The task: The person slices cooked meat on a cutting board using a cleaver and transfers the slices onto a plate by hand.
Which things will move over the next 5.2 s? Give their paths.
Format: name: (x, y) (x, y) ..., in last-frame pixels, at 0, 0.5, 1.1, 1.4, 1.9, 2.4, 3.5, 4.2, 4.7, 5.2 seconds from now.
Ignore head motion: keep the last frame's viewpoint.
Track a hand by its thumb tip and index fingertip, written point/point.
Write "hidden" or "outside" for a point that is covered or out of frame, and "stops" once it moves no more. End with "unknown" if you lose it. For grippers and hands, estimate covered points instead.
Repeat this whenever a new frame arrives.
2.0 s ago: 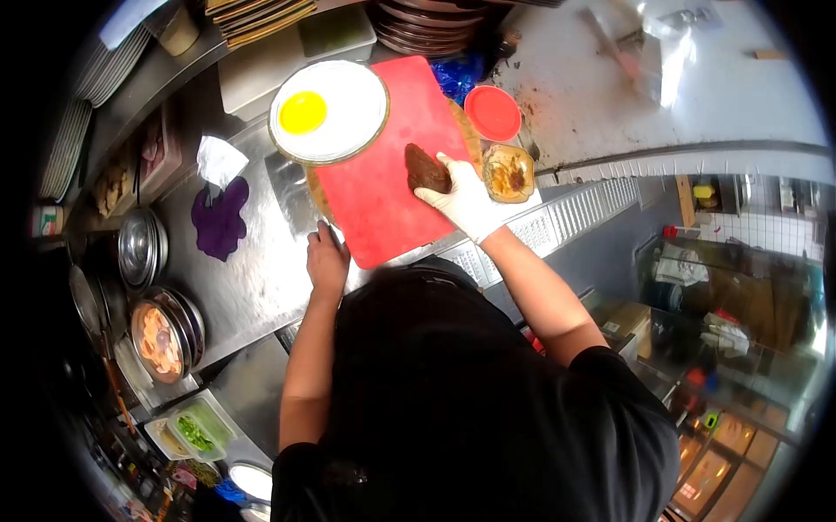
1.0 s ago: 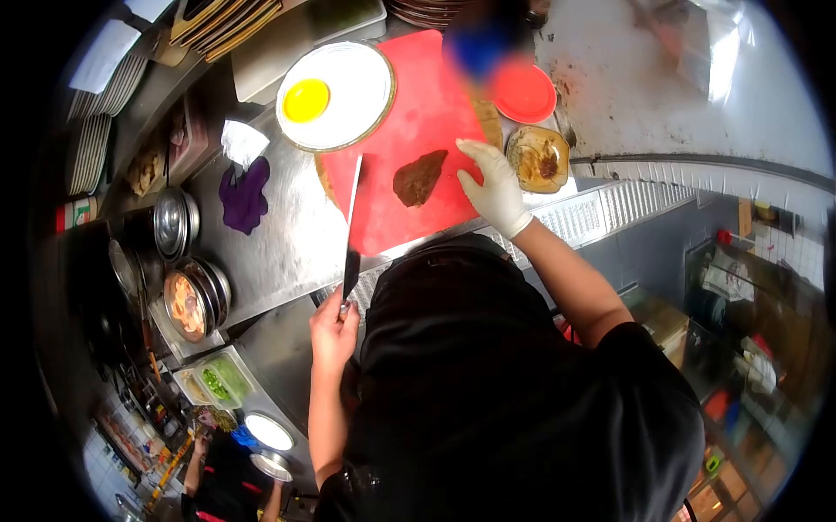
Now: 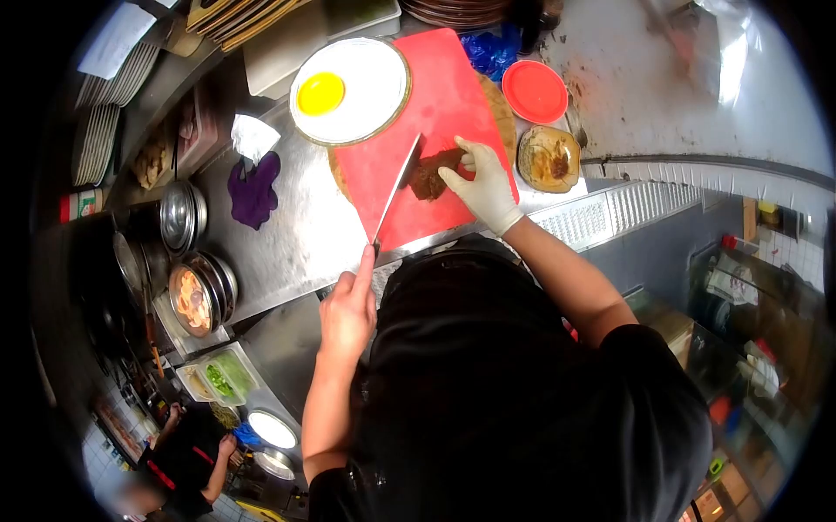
cleaver with wooden handle: (397, 192) (410, 187) (411, 190) (408, 192) (408, 191) (389, 191) (397, 185) (370, 200) (382, 200) (383, 202)
chunk of brown cooked meat: (435, 174) (436, 173) (434, 174) (432, 173) (432, 173) (428, 172) (433, 172) (432, 173) (425, 157) (424, 158)
left hand: (365, 288)/(368, 246) (366, 281)/(376, 236) (361, 287)/(375, 238) (351, 299)/(370, 242) (351, 298)/(368, 242) (344, 293)/(354, 240) (350, 278)/(360, 230) (349, 278)/(344, 233) (362, 279)/(354, 232) (364, 279)/(355, 232)
right hand: (445, 174)/(459, 139) (467, 175)/(479, 148) (444, 173)/(461, 146) (445, 170)/(455, 146) (444, 169)/(454, 145) (445, 173)/(459, 142) (440, 184)/(462, 142) (457, 176)/(437, 144) (439, 144)/(433, 138) (445, 135)/(435, 138)

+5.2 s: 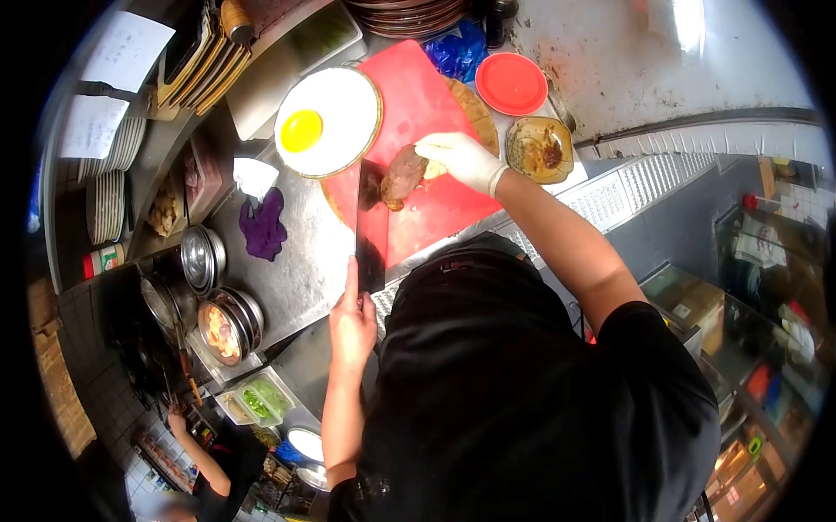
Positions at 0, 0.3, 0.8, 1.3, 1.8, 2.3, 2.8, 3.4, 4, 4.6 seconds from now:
cleaver with wooden handle: (371, 224) (371, 223) (373, 222) (373, 223) (383, 217) (375, 211) (373, 210) (372, 208) (372, 209) (376, 198)
chunk of brown cooked meat: (404, 175) (404, 174) (402, 164) (398, 157) (421, 152) (431, 153) (424, 157) (432, 166) (430, 158) (408, 176)
left hand: (365, 299)/(349, 257) (366, 296)/(349, 256) (367, 297)/(353, 257) (368, 299)/(355, 260) (369, 296)/(358, 255) (368, 288)/(360, 249) (367, 290)/(359, 250) (367, 287)/(356, 247) (367, 288)/(357, 247) (367, 278)/(360, 237)
right hand: (419, 149)/(412, 154) (419, 150)/(412, 153) (405, 167)/(419, 137) (391, 184)/(420, 135) (438, 158)/(445, 125) (435, 177)/(448, 126) (427, 184)/(446, 127) (460, 142)/(440, 152) (449, 147)/(448, 138) (430, 194)/(428, 174)

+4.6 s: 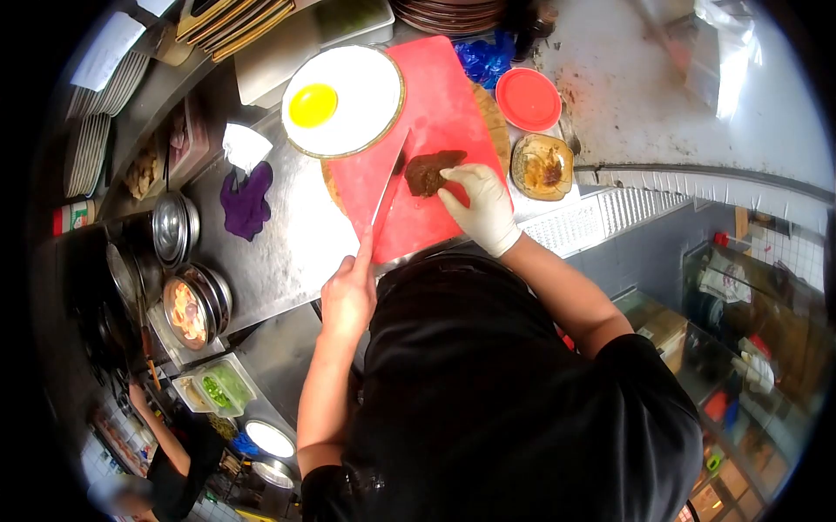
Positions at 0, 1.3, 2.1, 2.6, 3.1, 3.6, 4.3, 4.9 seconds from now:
cleaver with wooden handle: (391, 189) (288, 218) (272, 220) (272, 220) (272, 220) (272, 220) (288, 214) (381, 184)
chunk of brown cooked meat: (431, 172) (400, 181) (400, 181) (400, 181) (400, 181) (400, 181) (415, 172) (426, 167)
left hand: (364, 272)/(366, 227) (294, 273)/(285, 249) (412, 227)/(406, 212) (372, 152)/(361, 143) (390, 195)/(387, 196) (409, 245)/(413, 216) (297, 266)/(285, 247) (335, 274)/(352, 228)
right hand: (443, 194)/(446, 173) (524, 122)/(479, 105) (403, 88)/(418, 65) (394, 98)/(381, 86) (404, 106)/(382, 89) (437, 113)/(453, 90) (431, 180)/(422, 167) (422, 187)/(417, 172)

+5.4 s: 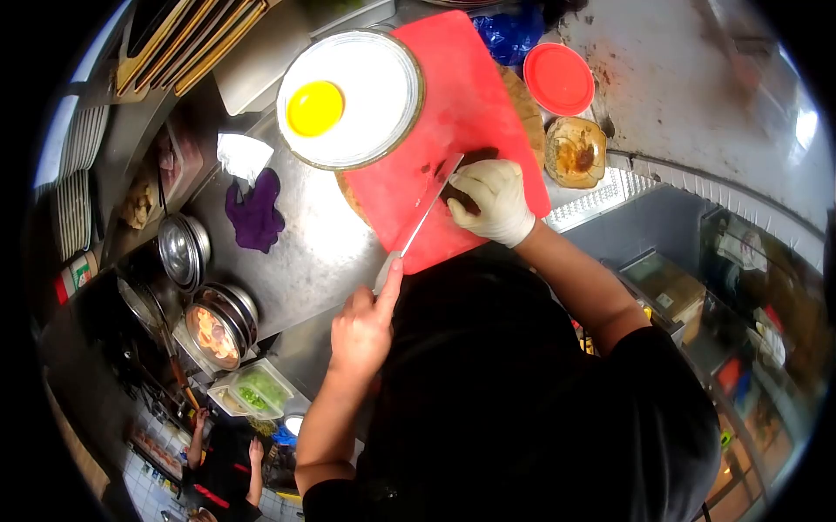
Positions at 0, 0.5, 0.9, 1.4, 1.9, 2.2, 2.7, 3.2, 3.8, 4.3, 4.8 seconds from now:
cleaver with wooden handle: (425, 213) (398, 220) (381, 211) (429, 181) (416, 216) (400, 223) (406, 213) (410, 213) (413, 207) (416, 203) (408, 196)
chunk of brown cooked meat: (464, 181) (441, 191) (444, 190) (455, 189) (451, 197) (445, 204) (449, 199) (451, 201) (446, 202) (451, 194) (452, 198)
left hand: (372, 309)/(397, 262) (363, 309)/(384, 260) (368, 287)/(388, 235) (384, 263)/(409, 211) (379, 307)/(404, 260) (377, 311)/(399, 262) (378, 303)/(402, 253) (380, 301)/(404, 251) (387, 294)/(410, 243) (385, 291)/(408, 239) (378, 287)/(402, 234)
right hand: (455, 199)/(455, 184) (449, 197)/(445, 184) (453, 197)/(449, 181) (454, 198)/(450, 183) (448, 199)/(440, 187) (446, 199)/(439, 189) (450, 194)/(444, 187) (451, 194)/(444, 187) (451, 188)/(439, 184) (458, 187)/(446, 184) (452, 198)/(447, 184)

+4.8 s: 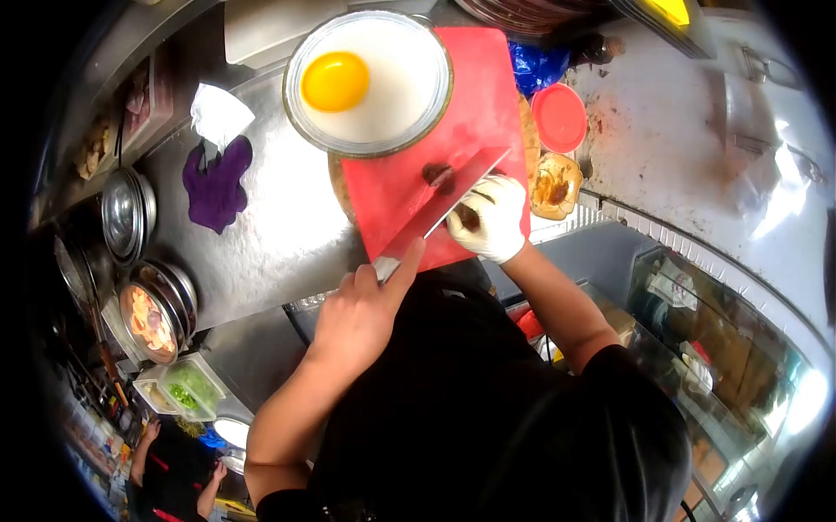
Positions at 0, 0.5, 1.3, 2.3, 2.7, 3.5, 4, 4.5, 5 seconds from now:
cleaver with wooden handle: (444, 204) (437, 219) (439, 224) (441, 215) (444, 211) (448, 216) (442, 221) (443, 218) (447, 208)
left hand: (372, 293)/(416, 240) (363, 309)/(406, 259) (363, 317)/(407, 267) (367, 309)/(410, 254) (376, 301)/(418, 246) (378, 306)/(421, 252) (371, 316)/(415, 264) (375, 310)/(418, 256) (379, 296)/(422, 241)

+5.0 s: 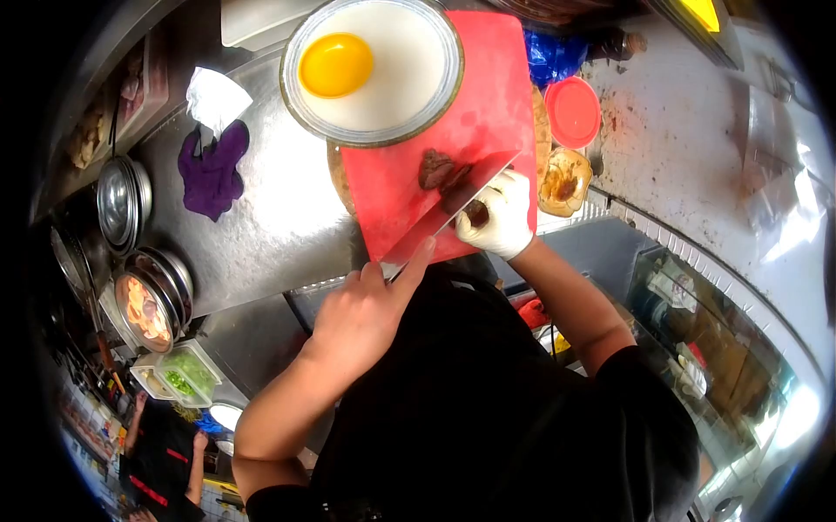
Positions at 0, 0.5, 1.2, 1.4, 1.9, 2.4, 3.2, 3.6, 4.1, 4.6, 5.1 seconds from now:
cleaver with wooden handle: (452, 206) (456, 198) (458, 213) (455, 217) (453, 218) (461, 205) (472, 179) (458, 225) (453, 220) (456, 210) (458, 202)
left hand: (376, 296)/(423, 241) (381, 285)/(428, 230) (382, 303)/(428, 248) (379, 310)/(425, 258) (378, 311)/(423, 259) (388, 292)/(431, 237) (397, 262)/(440, 209) (383, 317)/(426, 267) (379, 314)/(422, 260) (387, 301)/(427, 246) (392, 291)/(433, 237)

